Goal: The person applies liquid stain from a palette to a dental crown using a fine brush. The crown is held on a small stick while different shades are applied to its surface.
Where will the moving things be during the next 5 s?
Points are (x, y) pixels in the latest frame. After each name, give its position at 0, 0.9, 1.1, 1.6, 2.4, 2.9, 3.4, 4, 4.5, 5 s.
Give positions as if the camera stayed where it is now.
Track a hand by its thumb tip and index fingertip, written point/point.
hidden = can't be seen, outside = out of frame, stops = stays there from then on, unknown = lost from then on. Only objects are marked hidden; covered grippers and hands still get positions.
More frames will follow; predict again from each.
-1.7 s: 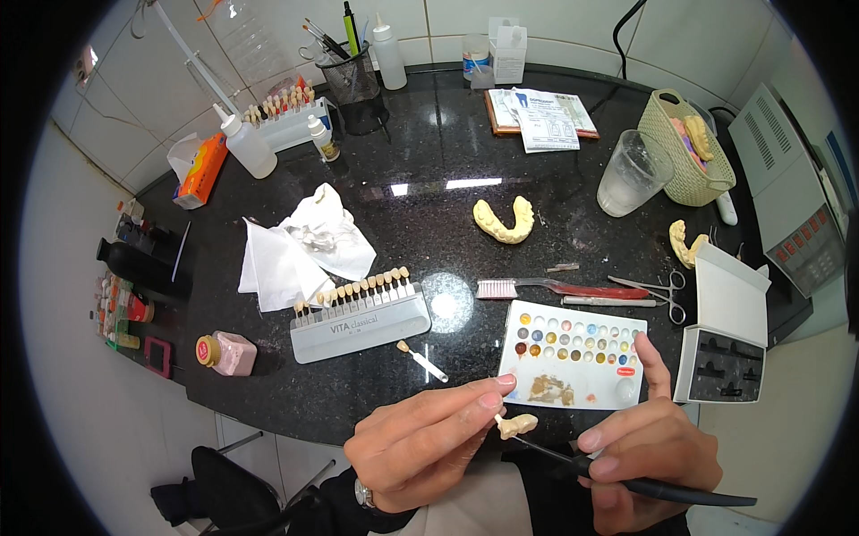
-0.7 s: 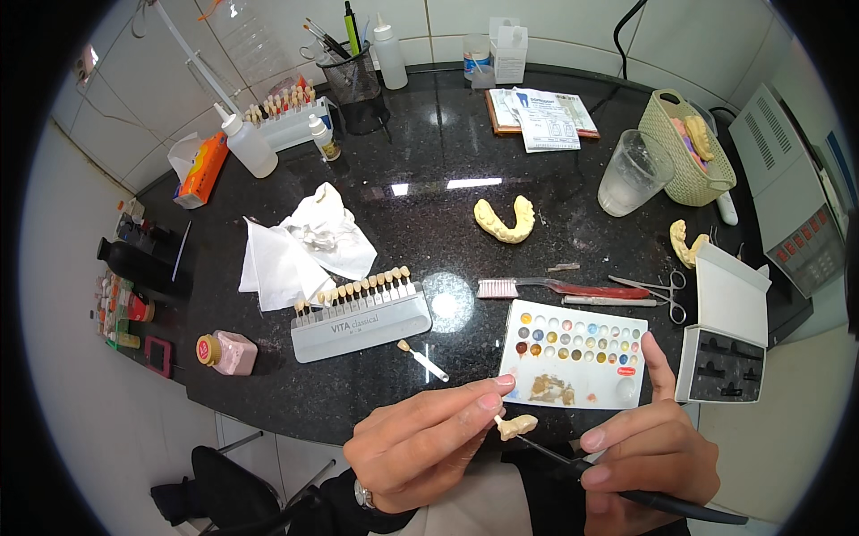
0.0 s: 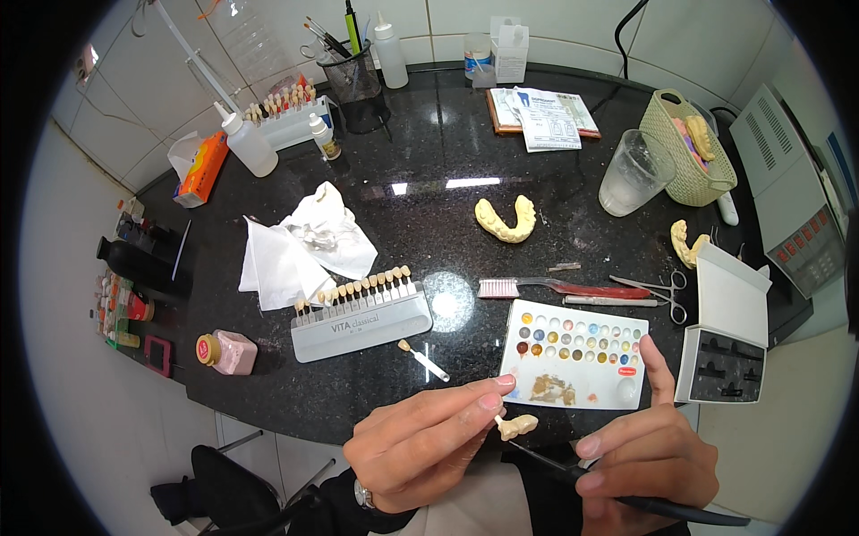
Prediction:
dental crown on a small stick: (517, 426) (515, 420) (518, 420) (516, 420) (523, 422) (521, 419) (488, 366) (484, 376) (508, 437) (515, 436)
fine black brush: (628, 498) (636, 477) (642, 477) (641, 473) (644, 476) (640, 477) (567, 470) (579, 479) (641, 479) (617, 498)
left hand: (496, 418)/(497, 392) (495, 411)/(493, 394) (495, 410)/(495, 393) (500, 412)/(496, 391) (501, 415)/(498, 395) (501, 414)/(498, 392) (481, 386)/(458, 390) (479, 393)/(457, 388) (476, 410)/(494, 399) (480, 411)/(497, 398)
right hand: (590, 487)/(600, 487) (598, 471)/(617, 463) (614, 474)/(624, 460) (602, 470)/(624, 463) (621, 476)/(625, 458) (623, 480)/(630, 461) (533, 483)/(544, 480) (554, 478)/(573, 469) (612, 489)/(638, 459) (563, 488)/(592, 485)

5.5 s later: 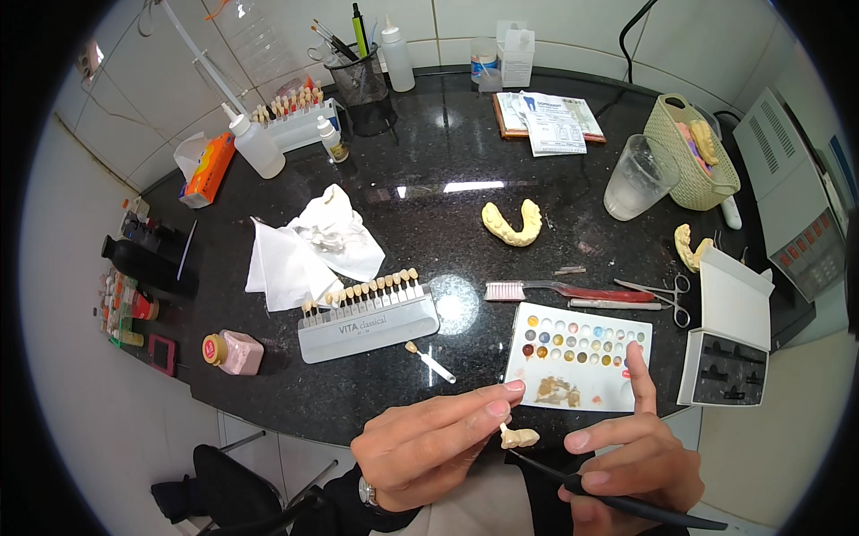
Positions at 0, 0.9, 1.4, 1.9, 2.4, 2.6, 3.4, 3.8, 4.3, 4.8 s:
dental crown on a small stick: (519, 437) (526, 440) (517, 439) (517, 438) (530, 440) (529, 437) (536, 439) (540, 440) (526, 434) (530, 431)
fine black brush: (617, 501) (627, 505) (619, 499) (617, 498) (631, 502) (635, 499) (633, 499) (645, 508) (634, 497) (642, 492)
left hand: (494, 412)/(509, 400) (495, 416)/(511, 402) (498, 418)/(508, 403) (490, 419)/(496, 402) (512, 422)/(516, 399) (507, 419)/(511, 402) unknown
right hand: (586, 495)/(612, 490) (588, 499)/(613, 489) (583, 492)/(608, 486) (557, 488)/(585, 482) (591, 486)/(615, 482) (603, 487)/(624, 477) (601, 482)/(618, 479) (595, 487)/(619, 480) (600, 482)/(619, 477) (608, 488)/(630, 466)

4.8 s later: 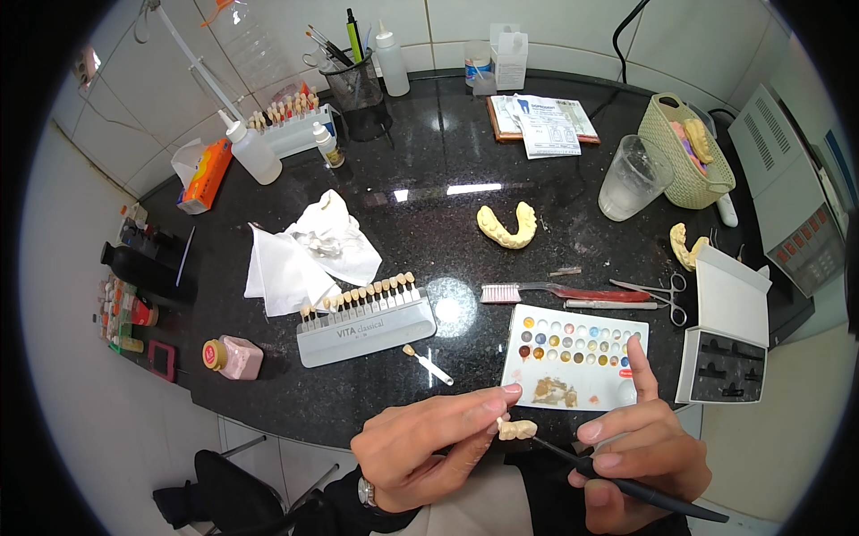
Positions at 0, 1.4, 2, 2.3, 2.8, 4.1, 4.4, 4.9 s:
dental crown on a small stick: (517, 429) (496, 374) (497, 380) (497, 380) (501, 378) (497, 367) stops
fine black brush: (627, 485) (583, 447) (592, 454) (591, 457) (598, 445) (596, 435) stops
left hand: (494, 418)/(489, 398) (484, 404)/(487, 396) (489, 403)/(478, 401) (488, 404)/(477, 402) (492, 402)/(482, 400) (488, 395)/(495, 391) (491, 395)/(498, 391) (495, 399)/(497, 394)
right hand: (592, 482)/(614, 460) (546, 432)/(576, 422) (556, 439)/(583, 422) (557, 439)/(582, 423) (563, 430)/(590, 420) (565, 414)/(586, 407) (559, 416)/(577, 409) (566, 413)/(588, 406)

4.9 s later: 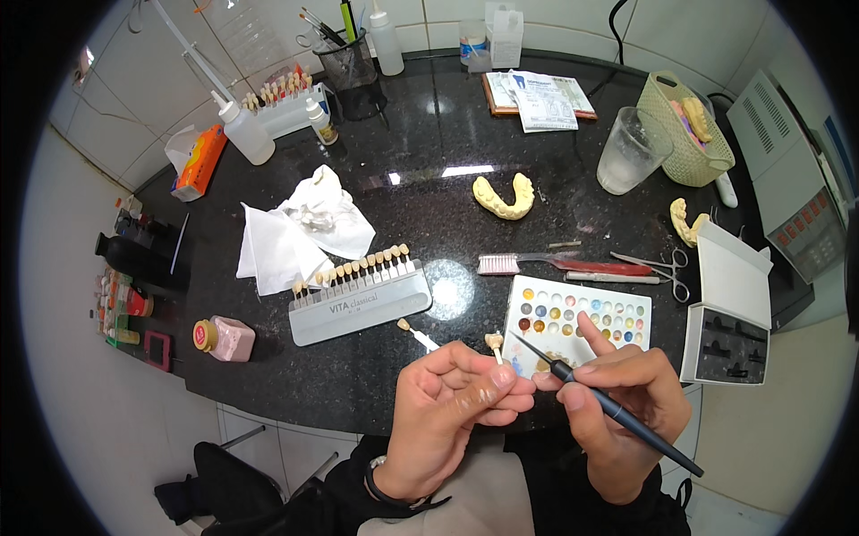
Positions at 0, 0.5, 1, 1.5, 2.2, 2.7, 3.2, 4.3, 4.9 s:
dental crown on a small stick: (494, 342) (494, 364) (490, 365) (490, 365) (488, 360) (489, 355) (491, 360) stops
fine black brush: (605, 403) (605, 443) (603, 438) (602, 440) (603, 443) (595, 467) (591, 457) stops
left hand: (497, 373)/(500, 369) (507, 385)/(489, 388) (503, 386)/(483, 388) (502, 391)/(490, 391) (500, 390)/(492, 385) (499, 377)/(481, 383) (501, 391)/(486, 386) (507, 391)/(477, 390) (506, 389)/(476, 389)
right hand: (574, 386)/(597, 378) (572, 429)/(606, 417) (575, 421)/(606, 413) (573, 429)/(604, 415) (568, 437)/(605, 420) (565, 458)/(582, 462) (559, 445)/(600, 432) (554, 441)/(594, 425) (554, 441)/(587, 428)

